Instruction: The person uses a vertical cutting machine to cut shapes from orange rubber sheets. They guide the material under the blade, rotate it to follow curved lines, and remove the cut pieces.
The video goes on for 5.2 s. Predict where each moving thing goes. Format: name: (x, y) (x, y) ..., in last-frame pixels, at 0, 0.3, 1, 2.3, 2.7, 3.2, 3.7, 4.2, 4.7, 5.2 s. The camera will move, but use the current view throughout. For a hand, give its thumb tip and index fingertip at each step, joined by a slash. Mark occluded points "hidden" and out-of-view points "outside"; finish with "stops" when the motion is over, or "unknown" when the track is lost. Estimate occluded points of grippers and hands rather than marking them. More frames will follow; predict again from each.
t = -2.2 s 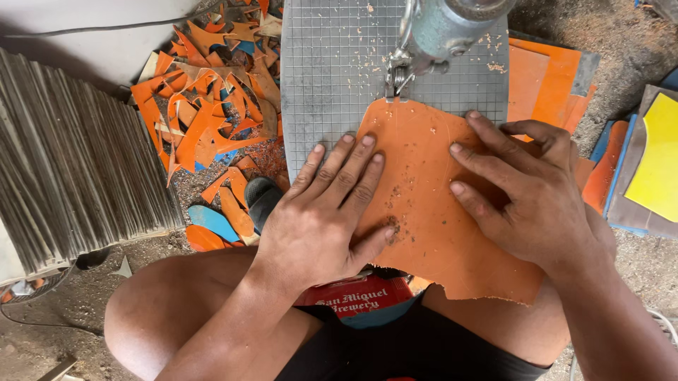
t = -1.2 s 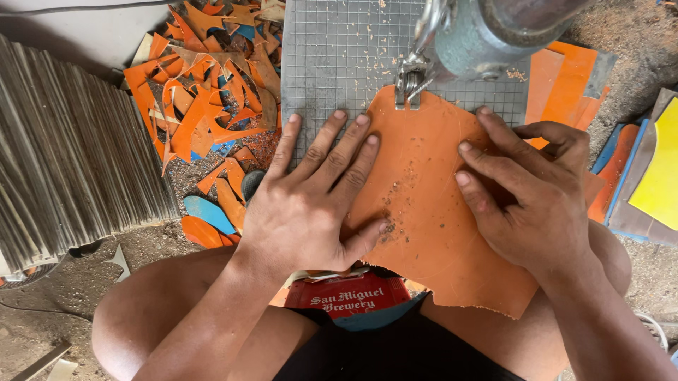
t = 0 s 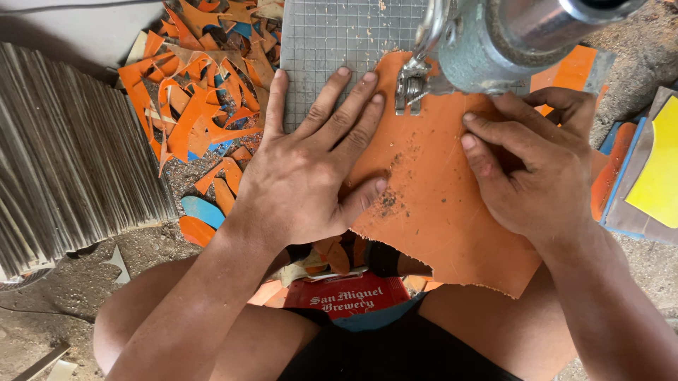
large orange rubber sheet: (445, 178) (448, 172) (463, 141) (468, 105) (463, 97) (464, 93) (460, 75) (442, 45) (403, 29) (378, 12)
left hand: (387, 178)/(375, 100) (379, 154)/(378, 86) (381, 133)/(372, 70) (384, 112)/(365, 45) (383, 112)/(362, 34) (368, 186)/(359, 105) (373, 167)/(367, 104) (383, 153)/(370, 90) (394, 140)/(370, 82) (402, 132)/(370, 77)
right hand: (467, 136)/(473, 118) (468, 125)/(473, 113) (485, 85)/(481, 81) (490, 63)/(499, 28) (476, 75)/(488, 34) (424, 182)/(446, 124) (421, 165)/(446, 114) (428, 142)/(449, 87) (443, 124)/(461, 52) (455, 81)/(469, 34)

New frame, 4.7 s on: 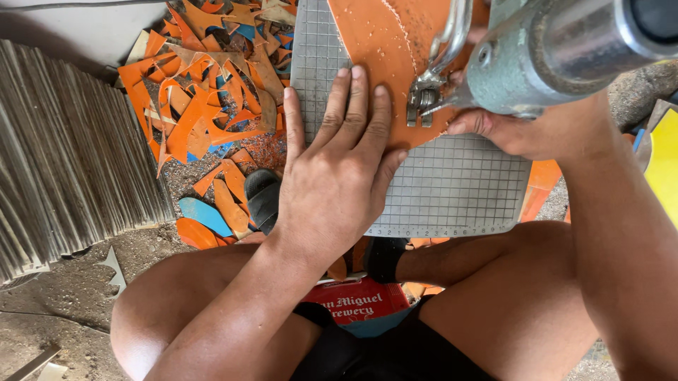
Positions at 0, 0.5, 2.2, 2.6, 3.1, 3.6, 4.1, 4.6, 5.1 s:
large orange rubber sheet: (424, 42) (397, 23) (327, 27) (306, 34) (306, 34) (306, 34) (306, 34) (306, 34) (300, 37)
curved orange rubber cutout: hidden hidden hidden (313, 117) (375, 132) (376, 126) (373, 109) (374, 92) (362, 156)
left hand: (403, 150)/(381, 91) (412, 141)/(381, 86) (392, 145)/(373, 99) (394, 146)/(369, 87) (387, 168)/(372, 140) (389, 157)/(381, 129) (390, 137)/(381, 121) (392, 124)/(384, 111) (364, 179)/(347, 160)
right hand: (453, 135)/(474, 63) (465, 92)/(481, 45) unknown

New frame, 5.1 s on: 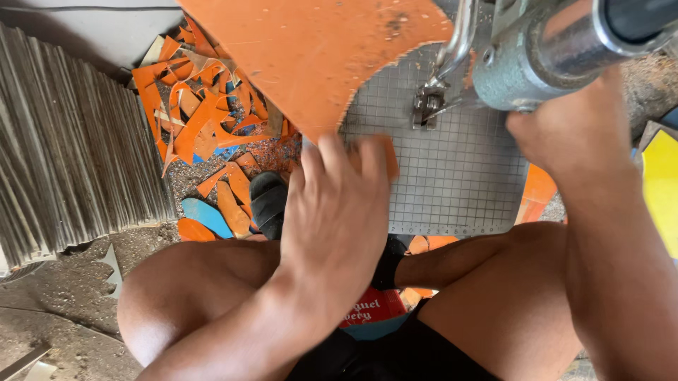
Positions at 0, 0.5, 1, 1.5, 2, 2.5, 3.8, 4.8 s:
large orange rubber sheet: (318, 42) (431, 37) (509, 108) (529, 132) (521, 117) (506, 114) (503, 113) (539, 108)
left hand: (369, 178)/(354, 159) (431, 196)/(443, 158) (379, 181)/(406, 162) (365, 199)/(386, 181) (358, 187)/(376, 188) (373, 183)/(380, 178) (382, 156)/(388, 142) (386, 126)/(382, 99)
right hand: (513, 87)/(507, 63) (460, 218)/(459, 194) (466, 154)/(488, 94) (425, 206)/(465, 133) (423, 206)/(456, 128) (429, 200)/(460, 119) (430, 176)/(465, 95) (428, 155)/(473, 93)

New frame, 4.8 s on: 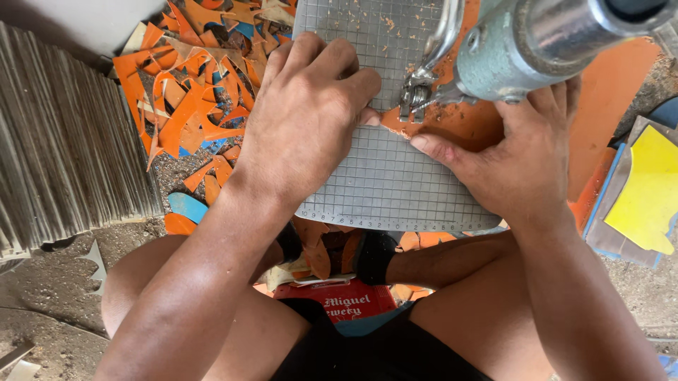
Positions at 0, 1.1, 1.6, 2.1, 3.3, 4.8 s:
large orange rubber sheet: (530, 101) (515, 137) (517, 136) (416, 214) (374, 204) (368, 192)
left hand: (374, 119)/(370, 90) (387, 61)/(371, 41) (389, 45)/(372, 24) unknown
right hand: (417, 149)/(463, 84) (429, 161)/(474, 103) (424, 138)/(477, 93) (410, 246)/(444, 175) (404, 256)/(412, 195) (429, 204)/(426, 159)

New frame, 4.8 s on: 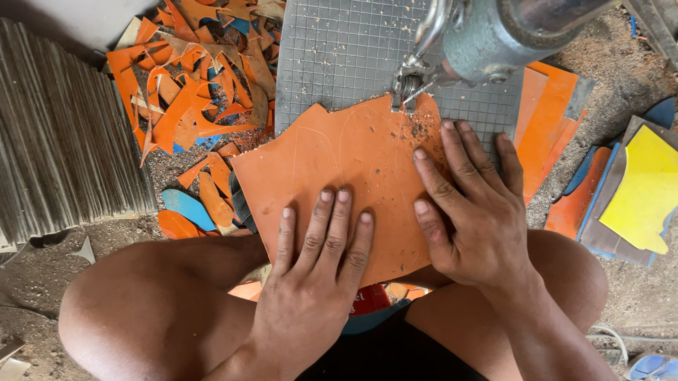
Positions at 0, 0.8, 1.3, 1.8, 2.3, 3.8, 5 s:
large orange rubber sheet: (360, 185) (362, 164) (363, 146) (362, 134) (361, 116) (357, 85) (368, 49)
left hand: (348, 265)/(363, 211) (346, 243)/(365, 190) (350, 228)/(367, 174) (345, 216)/(369, 161) (372, 236)/(365, 143) (361, 185)/(354, 134) (359, 134)/(362, 78)
right hand: (421, 198)/(419, 153) (430, 175)/(422, 132) (430, 161)/(425, 117) (436, 141)/(430, 99) (428, 135)/(434, 91) (407, 201)/(436, 117) (398, 157)/(440, 85)

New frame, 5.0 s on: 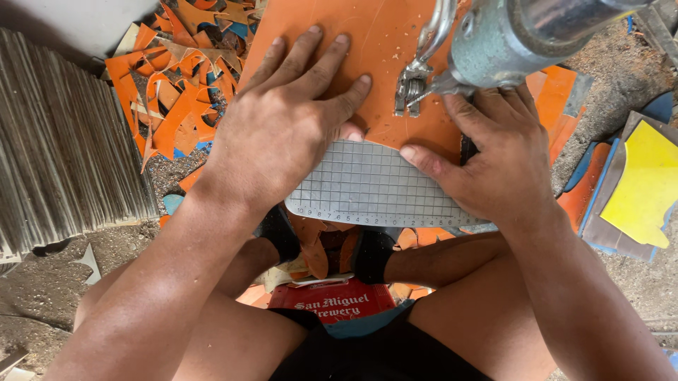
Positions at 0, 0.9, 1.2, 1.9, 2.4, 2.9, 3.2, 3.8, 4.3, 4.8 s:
large orange rubber sheet: (371, 53) (393, 34) (407, 33) (416, 28) (461, 49) (492, 59) (488, 77) (491, 74) (520, 76) (564, 86)
small orange rubber cutout: hidden hidden hidden hidden hidden hidden hidden hidden (438, 120) (440, 138)
left hand: (363, 138)/(365, 82) (361, 84)/(378, 31) (361, 72)/(380, 23) unknown
right hand: (401, 159)/(442, 87) (391, 126)/(436, 81) (429, 175)/(442, 90) (422, 172)/(433, 82) (405, 167)/(438, 76) (392, 157)/(445, 85) (415, 166)/(452, 93) (406, 143)/(444, 85) (408, 144)/(456, 92) (425, 164)/(439, 122)

